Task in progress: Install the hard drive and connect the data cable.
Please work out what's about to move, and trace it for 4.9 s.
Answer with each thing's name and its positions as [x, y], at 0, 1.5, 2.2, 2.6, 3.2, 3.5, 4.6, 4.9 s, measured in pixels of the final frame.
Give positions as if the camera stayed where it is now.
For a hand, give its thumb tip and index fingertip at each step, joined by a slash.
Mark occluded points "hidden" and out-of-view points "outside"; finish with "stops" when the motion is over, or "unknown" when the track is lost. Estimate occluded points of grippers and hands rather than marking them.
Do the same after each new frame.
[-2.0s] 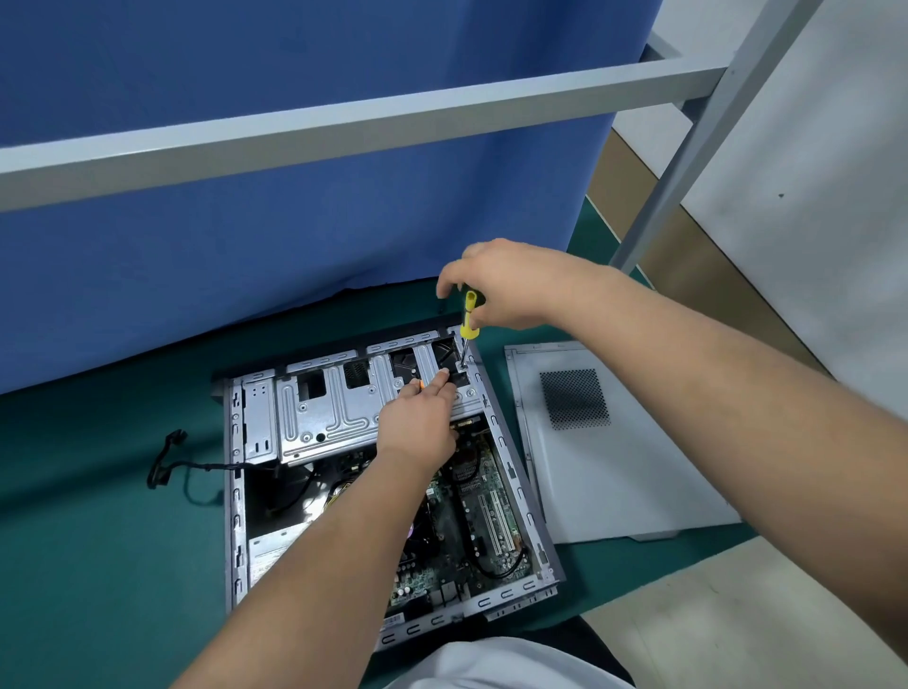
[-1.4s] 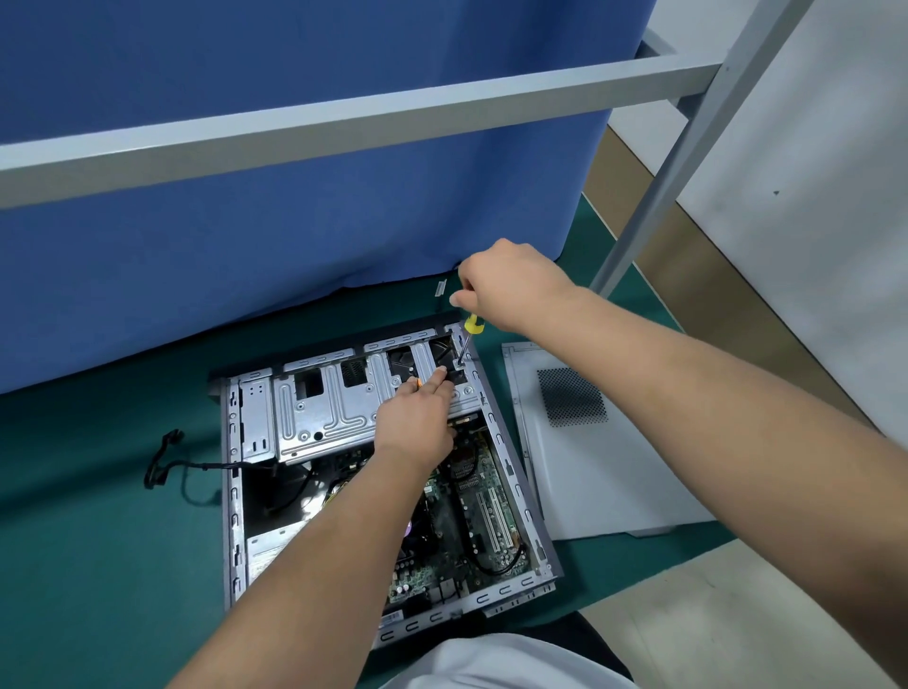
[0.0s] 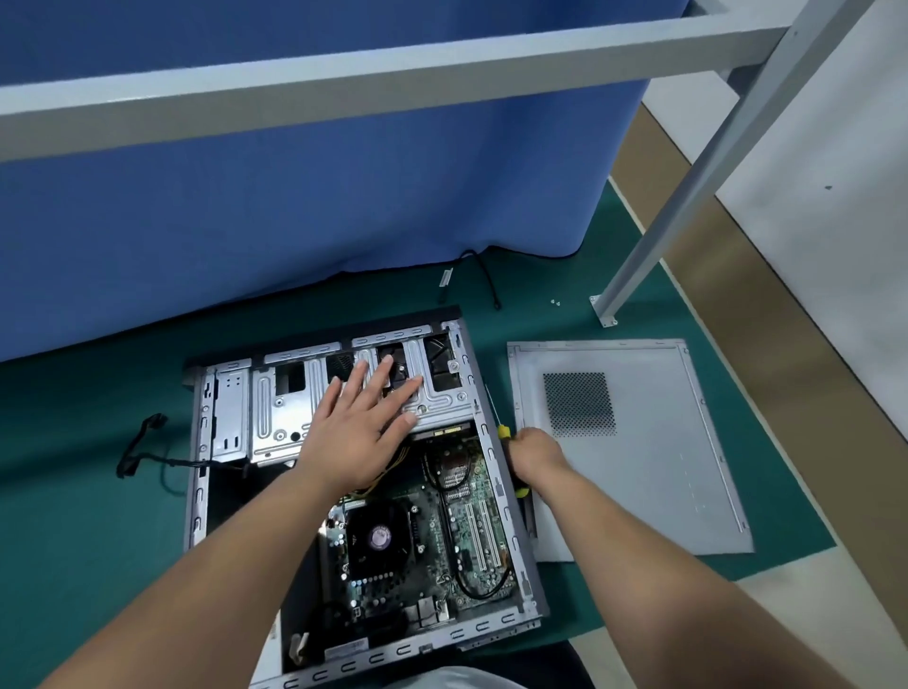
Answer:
black power cable with connectors: [170, 462] [214, 433] [397, 430] [473, 488] [503, 551] [502, 555] [464, 501] [469, 487]
left hand: [412, 411]/[415, 373] [243, 471]/[248, 459] [353, 546]/[331, 560] [342, 552]/[326, 549] [345, 611]/[321, 586] [328, 597]/[333, 584] [451, 477]/[464, 475] [457, 458]/[463, 457]
right hand: [511, 441]/[509, 452] [368, 430]/[383, 409] [395, 338]/[381, 350] [461, 393]/[470, 410] [463, 458]/[468, 483] [466, 468]/[467, 490] [469, 488]/[459, 474] [478, 464]/[469, 450]

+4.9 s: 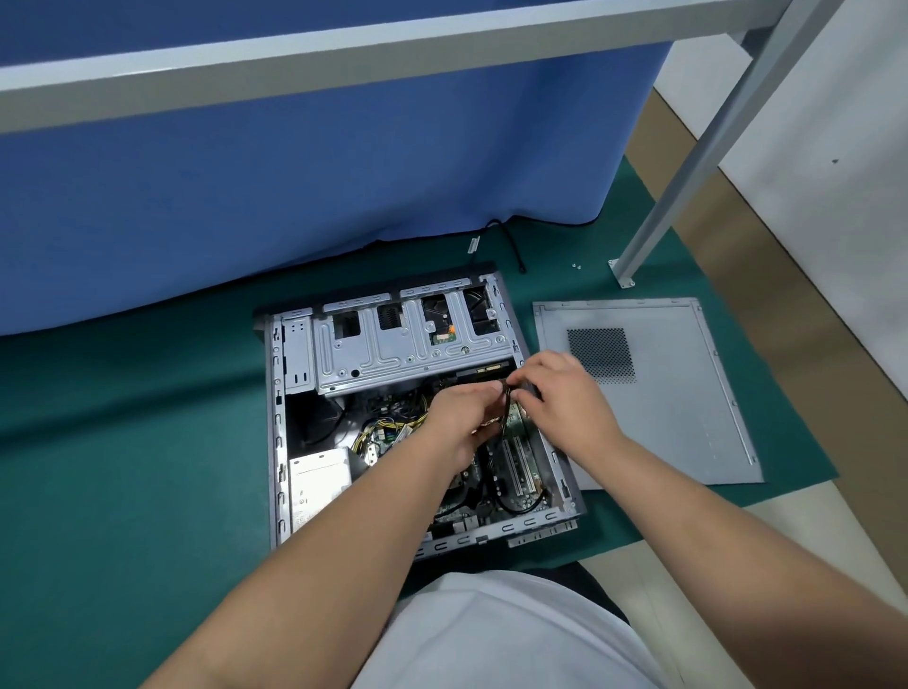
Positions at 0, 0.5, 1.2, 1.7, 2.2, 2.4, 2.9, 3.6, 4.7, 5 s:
black power cable with connectors: [505, 423] [495, 423] [488, 427] [489, 423] [491, 417] [492, 419] [487, 431] stops
black SATA data cable with white label: [501, 223] [501, 223] [501, 223] [501, 223] [501, 223] [501, 223] [501, 223] [501, 247] [447, 329] [416, 325]
left hand: [499, 388]/[504, 387] [495, 377]/[502, 379] [487, 379]/[464, 338] [484, 374]/[463, 339] [485, 375]/[464, 342] [483, 375]/[467, 346] [447, 289]/[438, 268] [443, 287]/[434, 269] [420, 326]/[450, 345] [412, 346]/[431, 343]
right hand: [519, 392]/[510, 380] [510, 375]/[513, 375] [507, 377]/[511, 378] [504, 375]/[510, 365] [505, 378]/[517, 349] [503, 377]/[515, 346] [545, 309]/[541, 307] [542, 297]/[532, 293] [502, 343]/[496, 334] [473, 353]/[472, 342]

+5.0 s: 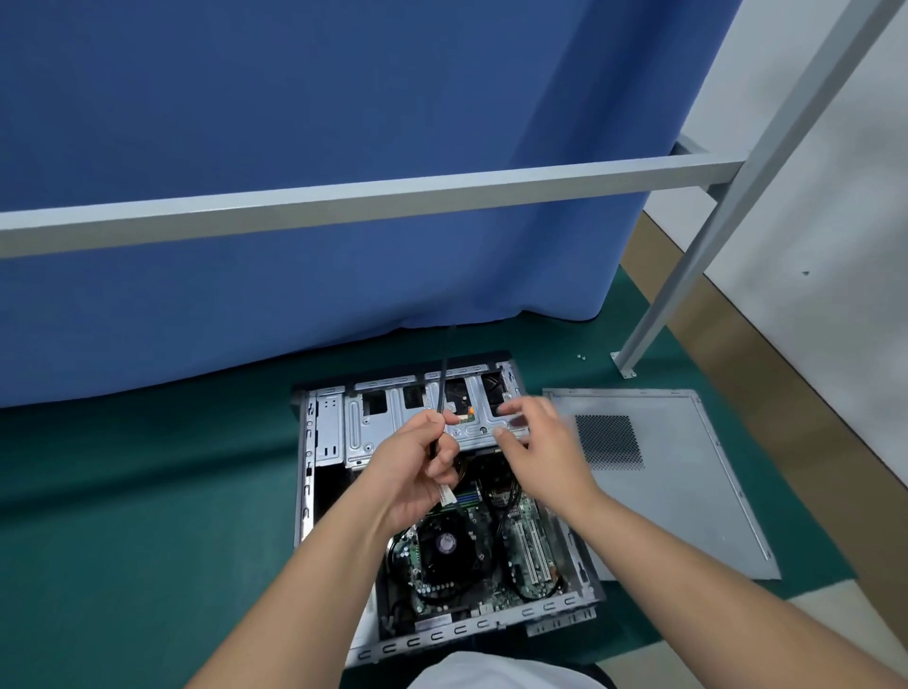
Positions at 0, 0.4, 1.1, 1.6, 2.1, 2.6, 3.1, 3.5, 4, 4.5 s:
black SATA data cable with white label: [441, 405] [433, 426] [437, 419] [461, 408] [454, 419] [454, 415] [473, 410] [473, 405] [475, 417] [475, 414]
left hand: [439, 424]/[456, 422] [432, 409]/[451, 403] [445, 417]/[445, 404] [468, 419]/[461, 403] [477, 499]/[475, 493] [477, 505]/[473, 498] [491, 498]/[472, 499] [498, 490]/[480, 490] [482, 482]/[481, 486] [483, 482]/[482, 482]
right hand: [493, 432]/[492, 422] [469, 497]/[464, 512] [461, 490]/[456, 498] [475, 489]/[474, 477] [490, 496]/[483, 483] [472, 416]/[462, 388] [472, 411]/[464, 377] [467, 413]/[461, 381] stops

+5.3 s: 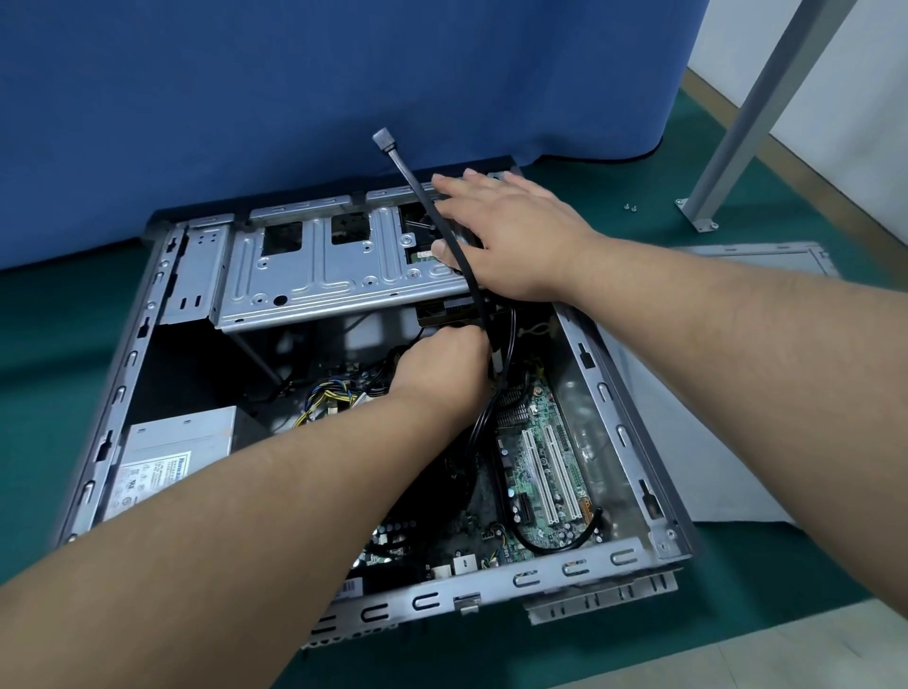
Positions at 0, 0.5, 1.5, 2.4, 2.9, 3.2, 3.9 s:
black SATA data cable with white label: [455, 253] [454, 244] [474, 218] [468, 320] [490, 352] [496, 369] [500, 373]
left hand: [488, 379]/[468, 370] [448, 371]/[460, 353] [321, 357]/[329, 285] [450, 221]/[460, 258] [484, 311]/[486, 320] [496, 311]/[499, 316] [494, 309]/[503, 317]
right hand: [436, 239]/[431, 201] [437, 242]/[435, 208] [485, 225]/[433, 191] [457, 283]/[462, 319] [520, 243]/[540, 200] [522, 238]/[545, 188] [523, 245]/[541, 190]

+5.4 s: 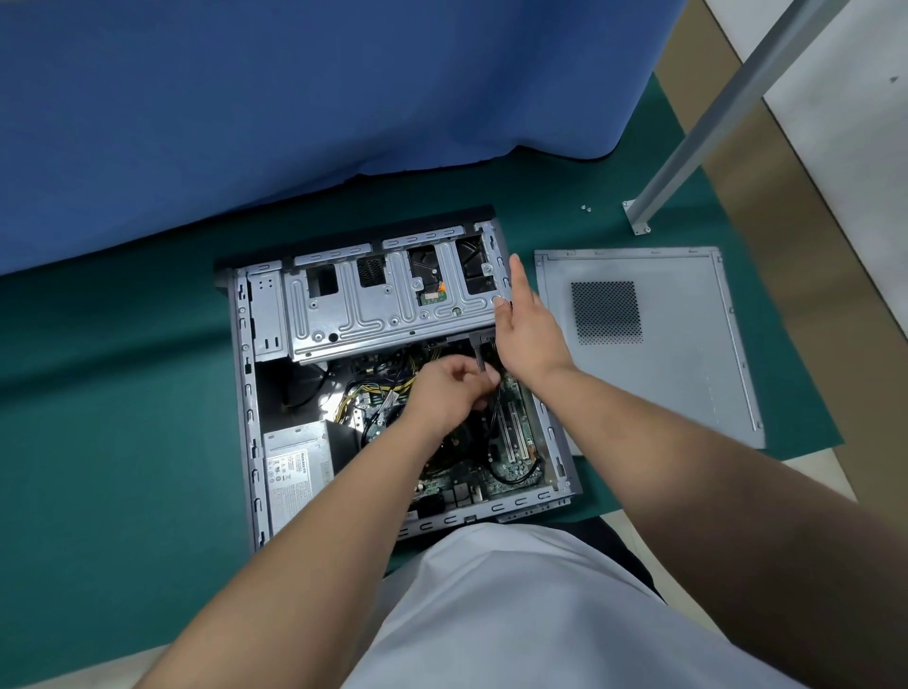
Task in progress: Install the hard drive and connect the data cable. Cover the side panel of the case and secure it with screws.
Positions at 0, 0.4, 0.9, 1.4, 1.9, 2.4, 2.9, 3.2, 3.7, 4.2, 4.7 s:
black SATA data cable with white label: [482, 369] [487, 390] [480, 404] [481, 405] [487, 376] stops
gray vented case side panel: [644, 345] [644, 345] [644, 345] [644, 345] [644, 345] [644, 345] [644, 345] [644, 345] [641, 351] [674, 344] [697, 332]
left hand: [496, 375]/[489, 382] [496, 398]/[490, 425] [489, 415]/[494, 430] [473, 406]/[473, 412] [339, 345]/[404, 285] [339, 333]/[405, 275] [459, 318]/[472, 280] [625, 363]/[627, 341] [596, 415]/[591, 396] [624, 406]/[621, 398] [750, 275]/[700, 283]
right hand: [502, 300]/[516, 255] [502, 300]/[516, 255] [501, 301]/[517, 256] [499, 301]/[514, 254] [524, 368]/[524, 298] [524, 359]/[525, 293] [528, 345]/[533, 306] [722, 359]/[720, 347] [738, 401]/[754, 398] [764, 375]/[763, 370] [774, 320]/[717, 322]

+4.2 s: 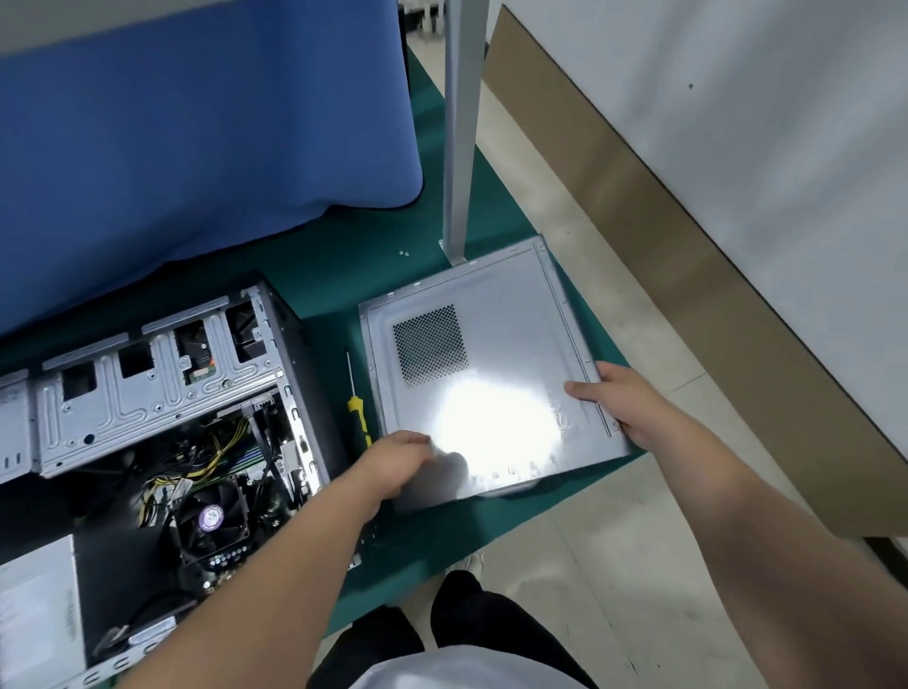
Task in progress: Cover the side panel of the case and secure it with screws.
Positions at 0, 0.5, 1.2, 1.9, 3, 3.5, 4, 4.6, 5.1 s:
gray vented case side panel: [485, 372] [409, 377] [286, 403] [173, 482] [176, 479] [178, 478] [180, 472] [142, 489] [145, 484]
left hand: [432, 449]/[435, 441] [390, 323]/[402, 328] [114, 426]/[135, 390] outside [8, 517]/outside [34, 505]/outside [37, 497]/outside [40, 674]/outside outside
right hand: [564, 388]/[572, 381] [409, 366]/[391, 372] [381, 415]/[424, 396] [291, 417]/[298, 430] [248, 435]/[267, 377] [220, 437]/[250, 374] [223, 434]/[254, 374] [248, 562]/[281, 485] [298, 574]/[307, 509]

